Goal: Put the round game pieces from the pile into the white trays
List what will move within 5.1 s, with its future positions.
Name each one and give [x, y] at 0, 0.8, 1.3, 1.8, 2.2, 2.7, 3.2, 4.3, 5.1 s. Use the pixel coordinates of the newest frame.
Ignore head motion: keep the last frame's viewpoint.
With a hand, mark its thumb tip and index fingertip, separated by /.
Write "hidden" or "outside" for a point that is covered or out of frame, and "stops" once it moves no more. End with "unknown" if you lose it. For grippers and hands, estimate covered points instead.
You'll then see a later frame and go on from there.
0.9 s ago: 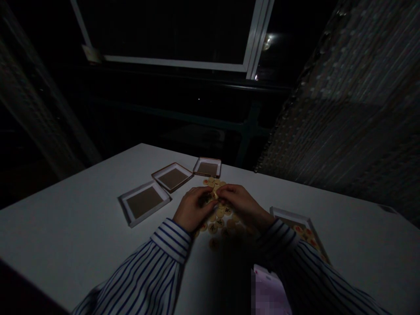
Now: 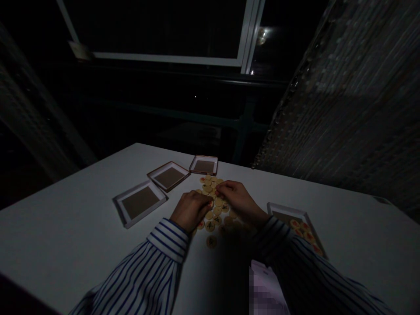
round wooden game piece with red character: hidden hidden hidden hidden hidden [209, 202] [207, 192] [207, 197] [207, 200]
left hand: [212, 206]/[214, 202] [209, 210]/[214, 208] [207, 217]/[214, 212] [210, 219]/[214, 211] [211, 219]/[213, 212] [211, 206]/[211, 200] [206, 193]/[208, 192] [206, 193]/[205, 195] [196, 189]/[197, 190]
right hand: [217, 186]/[215, 192] [217, 188]/[215, 192] [217, 188]/[214, 192] [217, 189]/[214, 191] [216, 188]/[214, 192] [218, 186]/[215, 189] [215, 189]/[211, 189] [210, 195]/[207, 193] [209, 205]/[205, 197]

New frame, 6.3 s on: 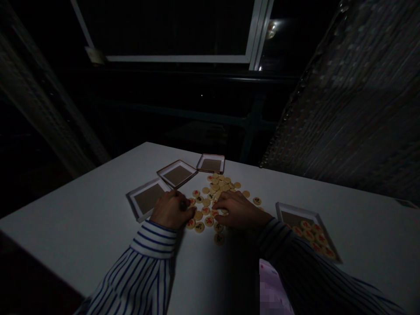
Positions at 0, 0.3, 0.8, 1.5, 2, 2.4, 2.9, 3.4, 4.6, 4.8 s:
round wooden game piece with red character: [191, 202] [191, 202] [191, 201] [194, 193] [193, 196] [194, 197] [196, 195] [198, 195] [248, 204] [257, 204]
left hand: [194, 208]/[189, 206] [194, 209]/[189, 208] [194, 210]/[188, 208] [191, 192]/[192, 194] [194, 195]/[197, 199] [194, 194]/[197, 200] [195, 195]/[196, 195] [196, 195]/[195, 194] [247, 206]/[245, 204] [257, 206]/[254, 204]
right hand: [217, 218]/[213, 211] [216, 215]/[212, 207] [216, 211]/[213, 205] [211, 195]/[205, 189] [200, 194]/[191, 188] [199, 194]/[193, 196] [201, 192]/[196, 195] [209, 186]/[204, 188] [275, 194]/[262, 191] [285, 199]/[272, 195]

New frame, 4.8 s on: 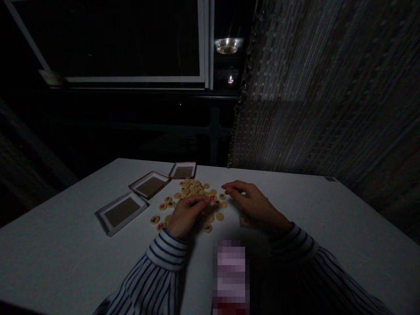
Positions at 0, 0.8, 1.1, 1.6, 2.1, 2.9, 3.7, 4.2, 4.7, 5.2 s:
round wooden game piece with red character: [212, 198] [231, 190] [233, 195] [237, 200] [237, 199] [249, 195] [251, 201] [251, 204] [251, 206] [251, 207]
left hand: [209, 200]/[212, 198] [229, 192]/[231, 192] [230, 197]/[232, 197] [234, 200]/[237, 201] [234, 200]/[236, 202] [240, 214]/[242, 211] [242, 223]/[246, 217] stops
right hand: [227, 189]/[220, 188] [237, 190]/[231, 187] [238, 193]/[231, 190] [242, 198]/[235, 196] [239, 206]/[234, 196] [252, 198]/[246, 191] [252, 202]/[250, 198] [251, 205]/[250, 203] stops

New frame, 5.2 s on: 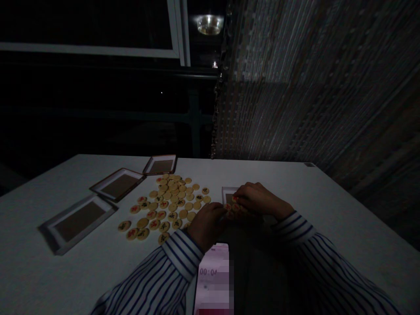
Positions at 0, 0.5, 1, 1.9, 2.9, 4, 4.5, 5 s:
left hand: [226, 218]/[231, 212] [227, 218]/[231, 213] [227, 219]/[231, 212] [224, 215]/[229, 208] [217, 212]/[221, 209] [200, 212]/[204, 209] [119, 174]/[124, 174] [133, 186]/[138, 182]
right hand: [238, 199]/[235, 198] [241, 201]/[236, 200] [241, 198]/[235, 197] [240, 190]/[234, 187] [236, 195]/[229, 191] [241, 189]/[233, 185] [234, 193]/[226, 188] [210, 189]/[205, 187]

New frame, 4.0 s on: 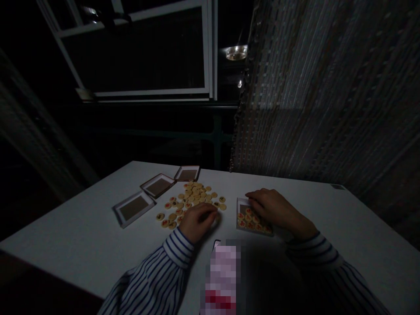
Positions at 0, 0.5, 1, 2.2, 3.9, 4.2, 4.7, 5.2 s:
round wooden game piece with red character: [186, 186] [186, 186] [186, 186] hidden [176, 182] [177, 184] [181, 188] [191, 193]
left hand: [216, 214]/[219, 212] [164, 178]/[166, 178] [169, 188]/[172, 185] [171, 190]/[176, 188] [169, 183]/[174, 182] [173, 185]/[179, 184] [178, 188]/[184, 186] [188, 193]/[193, 192]
right hand: [251, 200]/[246, 196] [245, 202]/[239, 198] [225, 196]/[222, 195] [184, 185]/[188, 186] [176, 186]/[176, 181] [176, 188]/[177, 184] [181, 189]/[180, 187] [194, 193]/[189, 191]

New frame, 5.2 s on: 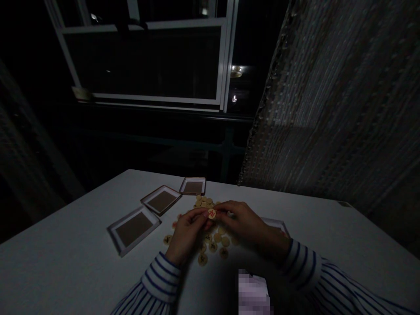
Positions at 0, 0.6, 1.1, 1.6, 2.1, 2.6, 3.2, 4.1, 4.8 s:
round wooden game piece with red character: [212, 214] [235, 219] [250, 217] [253, 222] [248, 223] [249, 223] [250, 222] [260, 219] [259, 228]
left hand: [209, 213]/[212, 211] [235, 218]/[234, 215] [250, 216]/[247, 214] [256, 223]/[249, 213] [255, 225]/[250, 221] [249, 222]/[249, 218] [248, 221]/[246, 217] [256, 237]/[259, 230] [255, 238]/[259, 231]
right hand: [217, 214]/[209, 210] [253, 214]/[244, 207] [267, 210]/[259, 204] [270, 209]/[262, 203] [258, 215]/[250, 210] [256, 224]/[249, 221] [252, 228]/[246, 219] [262, 220]/[258, 219] [260, 229]/[260, 229]

